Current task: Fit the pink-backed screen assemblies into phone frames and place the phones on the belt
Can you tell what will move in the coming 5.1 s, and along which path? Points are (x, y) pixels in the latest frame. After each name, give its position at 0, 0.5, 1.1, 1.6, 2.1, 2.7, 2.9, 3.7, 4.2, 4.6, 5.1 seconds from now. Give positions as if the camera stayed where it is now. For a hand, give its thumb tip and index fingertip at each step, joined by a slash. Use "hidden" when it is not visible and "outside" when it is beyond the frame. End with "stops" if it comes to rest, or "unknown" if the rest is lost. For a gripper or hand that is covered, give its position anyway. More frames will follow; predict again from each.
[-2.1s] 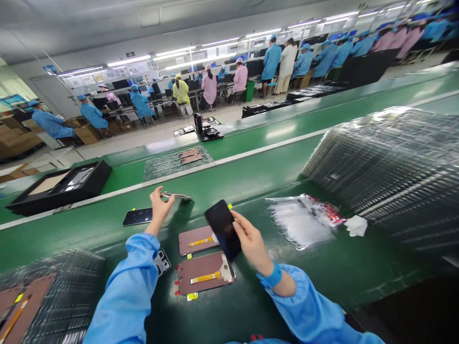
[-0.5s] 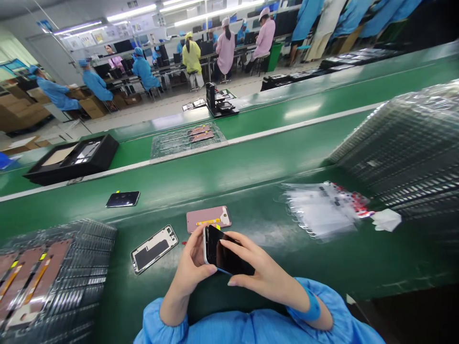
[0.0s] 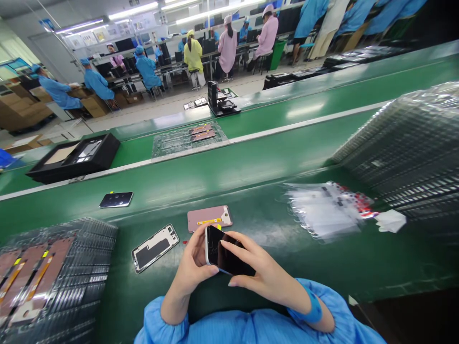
pink-backed screen assembly: (229, 253) (231, 256) (244, 259) (250, 257) (221, 244) (229, 219) (231, 216) (180, 184) (138, 199) stops
phone frame: (224, 257) (225, 258) (227, 263) (227, 264) (214, 244) (220, 220) (220, 217) (179, 185) hidden hidden hidden
pink-backed screen assembly: (217, 259) (217, 259) (217, 259) (217, 259) (217, 259) (217, 259) (217, 259) (215, 251) (223, 232) (237, 273) (238, 277)
left hand: (196, 274)/(189, 227) (197, 275)/(191, 228) (196, 293)/(191, 232) (190, 295)/(187, 234) (167, 223)/(175, 221) (202, 254)/(194, 269) (199, 249)/(190, 267) (150, 179)/(147, 175) (165, 218)/(161, 226) (208, 247)/(208, 237) (214, 250)/(214, 240)
right hand: (210, 287)/(203, 244) (210, 289)/(203, 245) (211, 292)/(201, 252) (209, 295)/(201, 256) (218, 253)/(206, 252) (221, 239)/(209, 241) (225, 233)/(207, 238) (208, 237)/(220, 240) (221, 232)/(216, 230) (218, 227)/(209, 224) (215, 238)/(213, 242)

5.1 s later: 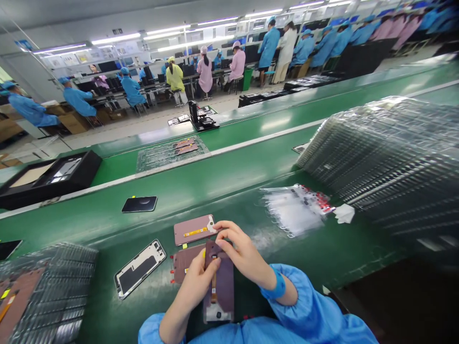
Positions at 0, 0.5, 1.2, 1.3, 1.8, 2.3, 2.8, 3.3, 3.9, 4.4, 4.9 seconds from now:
pink-backed screen assembly: (219, 280) (220, 279) (204, 252) (202, 252) (188, 258) (219, 266) (226, 247) (230, 244) (219, 259) (217, 265) (217, 267)
phone frame: (140, 269) (140, 269) (140, 269) (140, 269) (140, 269) (140, 269) (142, 263) (174, 256) (204, 278) (208, 269) (205, 270)
clear protective film: hidden (215, 259) (233, 282) (277, 284) (300, 205) hidden hidden hidden hidden hidden hidden
left hand: (200, 260)/(201, 250) (201, 260)/(203, 254) (176, 231)/(176, 235) (170, 231)/(170, 233) (152, 243)/(152, 233) (171, 258)/(180, 253) (107, 297)/(96, 280) (128, 278)/(123, 244) (164, 292)/(164, 242) (183, 298)/(175, 243) (186, 301)/(177, 243)
right hand: (200, 247)/(198, 252) (199, 265)/(193, 265) (252, 299)/(236, 298) (297, 258)/(290, 259) (297, 193)/(300, 191) (206, 249)/(188, 294) (207, 229)/(186, 251) (220, 254)/(199, 228) (208, 293)/(192, 254) (201, 304)/(187, 262) (200, 308)/(188, 267)

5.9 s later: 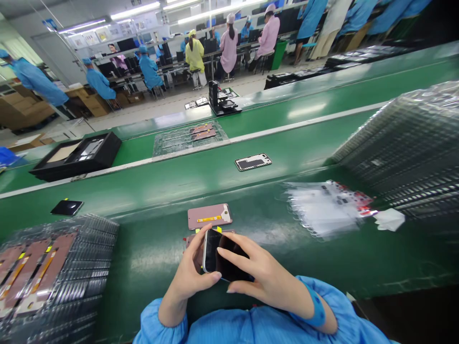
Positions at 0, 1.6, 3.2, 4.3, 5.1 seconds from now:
pink-backed screen assembly: (234, 258) (214, 238) (63, 210) stops
phone frame: (219, 259) (212, 239) (152, 192) hidden hidden
pink-backed screen assembly: (212, 256) (212, 256) (213, 243) (233, 270) (235, 275)
right hand: (210, 294)/(199, 254) (217, 251)/(207, 257) (208, 249)/(197, 239) (210, 232)/(208, 233) (207, 262)/(199, 264)

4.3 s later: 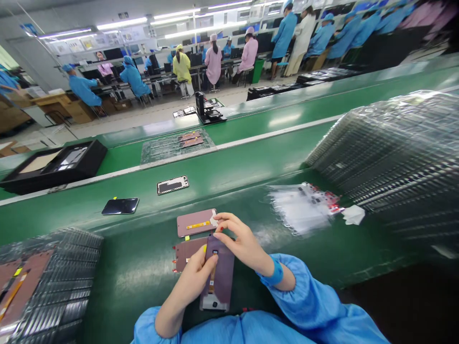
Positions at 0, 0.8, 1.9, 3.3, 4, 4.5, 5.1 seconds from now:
pink-backed screen assembly: (218, 272) (219, 275) (207, 239) (243, 227) (224, 245) (218, 254) (217, 255)
phone frame: (173, 185) (173, 185) (173, 185) (134, 195) (208, 262) (213, 258) (212, 257)
clear protective film: hidden (211, 256) (307, 201) hidden hidden hidden hidden
left hand: (196, 257)/(199, 247) (186, 245)/(195, 251) (171, 219)/(169, 214) (104, 198)/(92, 188) (160, 267)/(164, 229) (176, 276)/(173, 232) (183, 281)/(177, 233)
right hand: (198, 237)/(197, 239) (196, 268)/(188, 271) (260, 198)/(253, 203) (224, 204)/(201, 214) (204, 273)/(192, 235) (200, 286)/(186, 247) (197, 292)/(185, 252)

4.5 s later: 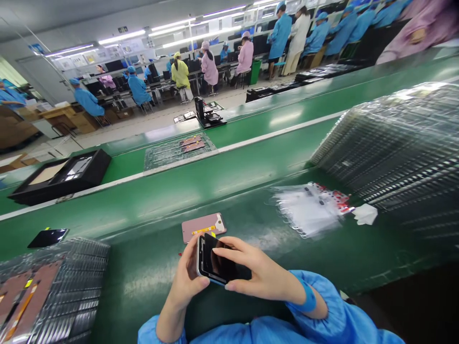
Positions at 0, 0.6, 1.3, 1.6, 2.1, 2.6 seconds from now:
left hand: (184, 285)/(179, 238) (192, 290)/(183, 239) (194, 287)/(187, 239) (195, 290)/(186, 240) (196, 298)/(185, 242) (188, 288)/(182, 239)
right hand: (209, 295)/(193, 254) (206, 301)/(192, 259) (207, 306)/(191, 261) (208, 305)/(192, 261) (208, 306)/(192, 266) (204, 296)/(192, 260)

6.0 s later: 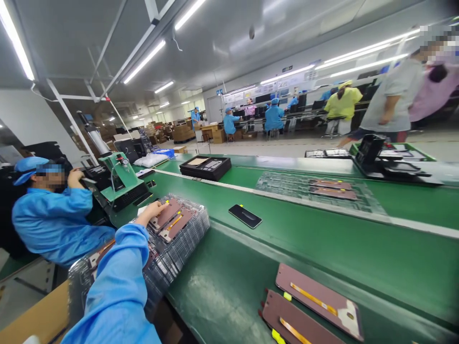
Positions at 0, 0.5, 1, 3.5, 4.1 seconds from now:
bunch of pink-backed screen assemblies: (169, 218) (175, 221) hidden (295, 326) (297, 328)
bunch of pink-backed screen assemblies: (103, 254) (103, 254) hidden (122, 258) (125, 271)
left hand: (148, 206)/(142, 214) (154, 215)/(151, 216) unknown

